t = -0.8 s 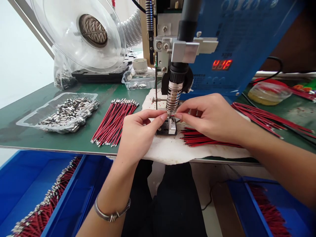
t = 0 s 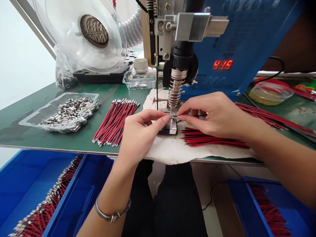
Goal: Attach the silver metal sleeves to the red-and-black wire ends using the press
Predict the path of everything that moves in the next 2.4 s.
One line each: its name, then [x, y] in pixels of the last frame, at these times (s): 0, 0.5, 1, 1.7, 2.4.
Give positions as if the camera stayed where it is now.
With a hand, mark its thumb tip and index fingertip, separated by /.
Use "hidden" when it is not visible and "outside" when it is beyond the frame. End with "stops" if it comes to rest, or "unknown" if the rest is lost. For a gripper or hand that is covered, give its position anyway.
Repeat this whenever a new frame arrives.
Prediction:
left hand: [171, 115]/[167, 117] [170, 115]/[165, 117] [163, 106]/[160, 118] [164, 109]/[156, 112] [160, 106]/[156, 120]

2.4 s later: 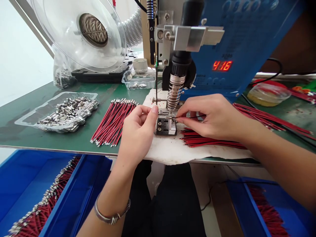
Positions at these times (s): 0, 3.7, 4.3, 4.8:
left hand: [159, 106]/[155, 120] [80, 98]/[73, 103] [81, 104]/[77, 104] [123, 110]/[123, 107]
right hand: [180, 119]/[179, 122] [190, 126]/[188, 128] [182, 118]/[176, 122] [177, 117]/[178, 121]

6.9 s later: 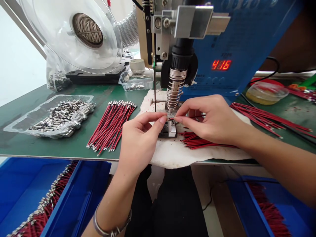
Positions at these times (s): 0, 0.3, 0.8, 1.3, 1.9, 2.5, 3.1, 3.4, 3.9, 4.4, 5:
red-and-black wire: [194, 118] [194, 117] [194, 118] [194, 117] [195, 118] [195, 118] [195, 118] [194, 117] [194, 117] [197, 116] [200, 114]
right hand: [178, 118]/[178, 122] [178, 118]/[178, 122] [177, 117]/[178, 122] [177, 118]/[177, 122] [177, 118]/[177, 123] [178, 118]/[179, 122] [177, 119]/[177, 122] [178, 121]/[177, 125] [179, 121]/[178, 125] [182, 117]/[182, 122] [187, 118]/[189, 123]

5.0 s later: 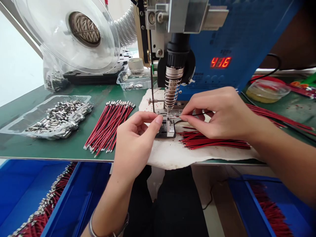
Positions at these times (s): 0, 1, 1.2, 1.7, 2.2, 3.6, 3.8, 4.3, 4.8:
left hand: [164, 117]/[161, 120] [167, 115]/[163, 120] [169, 116]/[164, 120] [160, 112]/[162, 117] [163, 115]/[161, 118] [157, 113]/[154, 116] [157, 112]/[154, 116] [157, 113]/[155, 117] [158, 113]/[156, 119]
right hand: [185, 117]/[187, 123] [186, 116]/[188, 122] [186, 116]/[188, 122] [186, 117]/[187, 123] [182, 117]/[178, 123] stops

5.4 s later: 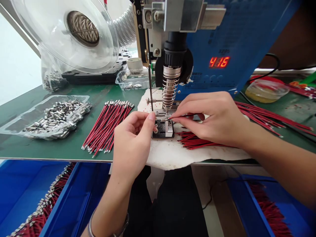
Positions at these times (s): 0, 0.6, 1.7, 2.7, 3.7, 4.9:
red-and-black wire: [192, 116] [191, 114] [138, 121] [127, 118] hidden hidden
silver metal sleeve: [164, 118] [162, 118] [116, 75] [134, 102] hidden hidden
red-and-black wire: hidden hidden hidden hidden [196, 125] [192, 117]
left hand: [156, 114]/[156, 124] [153, 112]/[155, 128] [145, 121]/[148, 119] [132, 115]/[128, 125] [67, 108]/[59, 110] unknown
right hand: [177, 118]/[173, 125] [178, 117]/[176, 123] [181, 127]/[183, 132] [190, 124]/[191, 129] [187, 129]/[184, 133] [176, 119]/[172, 121]

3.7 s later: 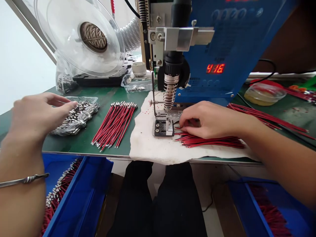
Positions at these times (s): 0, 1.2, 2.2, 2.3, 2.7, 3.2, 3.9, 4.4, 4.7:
red-and-black wire: [195, 125] [190, 117] [191, 120] [191, 120] [191, 116] stops
silver metal sleeve: hidden hidden [156, 113] [158, 113] [161, 116] [165, 117] [164, 116] [165, 116] [166, 117]
right hand: [186, 128]/[183, 132] [175, 119]/[173, 121] [177, 120]/[174, 123] [178, 120]/[174, 122] [179, 119]/[176, 121] [175, 119]/[174, 124] stops

